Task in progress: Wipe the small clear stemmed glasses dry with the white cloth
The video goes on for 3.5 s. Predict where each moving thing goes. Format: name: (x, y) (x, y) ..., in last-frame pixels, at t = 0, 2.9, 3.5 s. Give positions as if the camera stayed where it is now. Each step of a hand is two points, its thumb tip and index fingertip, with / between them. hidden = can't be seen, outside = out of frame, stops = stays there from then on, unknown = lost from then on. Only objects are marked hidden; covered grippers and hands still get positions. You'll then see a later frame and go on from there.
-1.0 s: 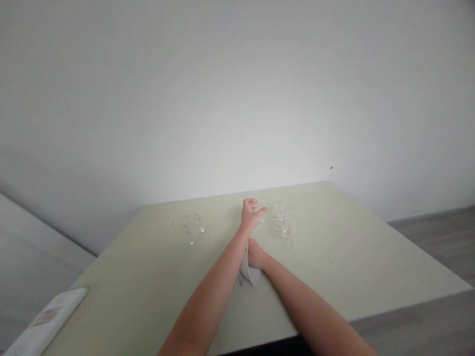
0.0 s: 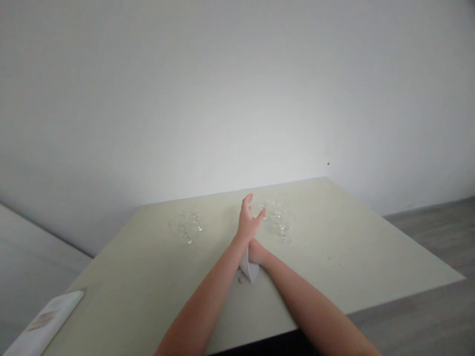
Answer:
white cloth: (249, 266) hidden (239, 246)
small clear stemmed glass: (183, 230) (233, 244) (231, 246)
left hand: (265, 210)/(253, 196) (229, 236)/(230, 236) (230, 238)/(233, 235)

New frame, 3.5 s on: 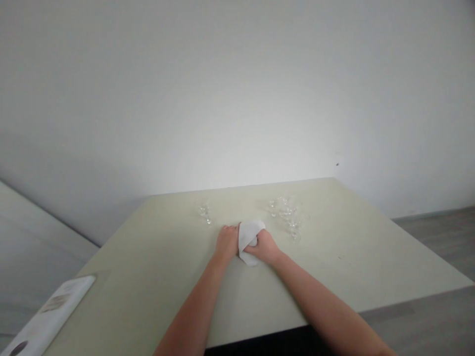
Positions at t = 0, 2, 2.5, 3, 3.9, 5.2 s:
white cloth: (249, 240) hidden hidden (256, 247) (257, 235) (250, 251)
small clear stemmed glass: (240, 240) (249, 240) (249, 240) (249, 240) (233, 223) (237, 222)
left hand: (239, 232)/(242, 230) (241, 237)/(244, 236) (241, 238)/(243, 237) (241, 240)/(245, 238) (241, 222)/(239, 220) (233, 221)/(237, 215)

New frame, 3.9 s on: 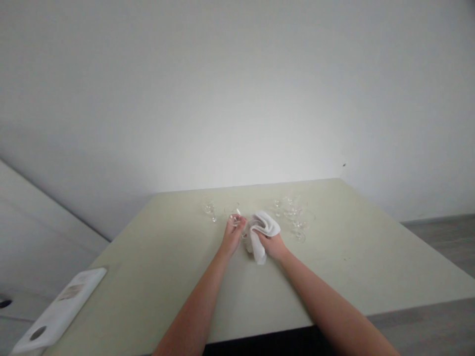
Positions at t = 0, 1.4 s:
white cloth: (260, 234) (253, 250)
right hand: (253, 232)/(253, 220) (254, 228)/(249, 233)

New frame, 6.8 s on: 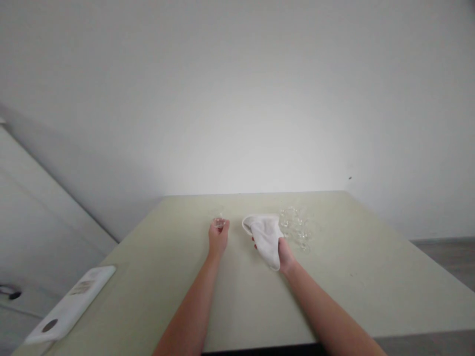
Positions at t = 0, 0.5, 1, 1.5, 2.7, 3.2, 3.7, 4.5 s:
white cloth: (266, 236) (262, 247) (260, 254) (256, 235) (257, 249) (253, 250) (253, 252) (262, 243)
small clear stemmed glass: (220, 220) (246, 232) (248, 233) (225, 227) hidden hidden hidden (248, 238)
left hand: (227, 220)/(224, 222) (254, 236)/(252, 233) (256, 239)/(257, 228) (239, 226)/(239, 216) (249, 248)/(252, 238) (253, 252)/(256, 241) (252, 252)/(252, 247) (250, 241)/(249, 238)
right hand: (269, 231)/(260, 232) (269, 230)/(252, 235) (263, 235)/(254, 237) (270, 233)/(270, 227) (262, 249)/(249, 247) (254, 250)/(257, 231) (252, 258)/(253, 237) (270, 231)/(262, 235)

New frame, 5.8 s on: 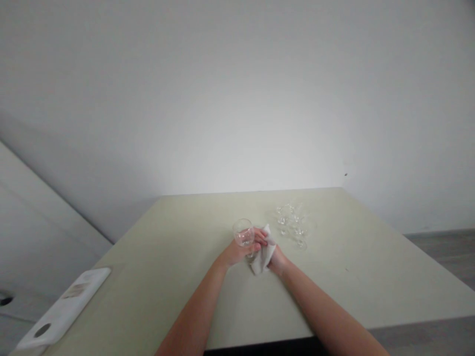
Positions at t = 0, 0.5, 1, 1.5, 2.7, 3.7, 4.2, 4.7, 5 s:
white cloth: (263, 253) (257, 257) (257, 252) (254, 249) (263, 255) (265, 255) (264, 253) (264, 257) (264, 260)
small clear stemmed glass: (244, 235) hidden hidden hidden (254, 249) stops
left hand: (261, 246)/(261, 240) (247, 243)/(247, 243) (248, 243)/(248, 244) (250, 241)/(252, 238) (249, 245)/(251, 245) (248, 246)/(255, 241) stops
right hand: (260, 232)/(252, 239) (253, 244)/(253, 234) (250, 253)/(254, 236) (250, 253)/(250, 236) (255, 248)/(257, 243) (260, 246)/(256, 246) (259, 247)/(256, 245) unknown

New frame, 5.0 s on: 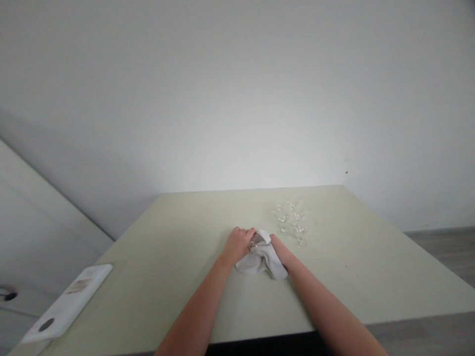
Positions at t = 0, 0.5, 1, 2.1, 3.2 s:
white cloth: (264, 257) (264, 256) hidden (255, 255) (253, 254)
small clear stemmed glass: (256, 245) (256, 245) (246, 225) (245, 230) (246, 230)
left hand: (251, 240)/(254, 237) (251, 239)/(253, 237) (253, 227)/(250, 224) (247, 225)/(248, 218) (249, 230)/(250, 219)

